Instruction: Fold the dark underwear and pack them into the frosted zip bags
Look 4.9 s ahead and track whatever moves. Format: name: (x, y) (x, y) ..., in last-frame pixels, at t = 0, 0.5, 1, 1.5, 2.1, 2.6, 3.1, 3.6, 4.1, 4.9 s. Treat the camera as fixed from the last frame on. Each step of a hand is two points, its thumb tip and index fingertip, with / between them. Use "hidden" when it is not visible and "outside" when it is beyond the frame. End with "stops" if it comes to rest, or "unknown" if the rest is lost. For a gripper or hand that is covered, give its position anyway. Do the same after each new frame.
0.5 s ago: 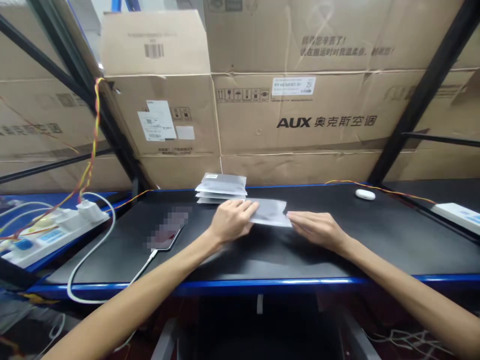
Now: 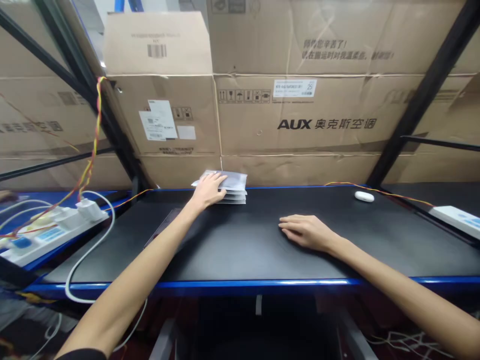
left hand: (223, 189)/(227, 176) (226, 191)/(230, 175) (252, 228)/(254, 211) stops
right hand: (286, 231)/(279, 229) (274, 226)/(268, 219) (267, 227)/(261, 210) unknown

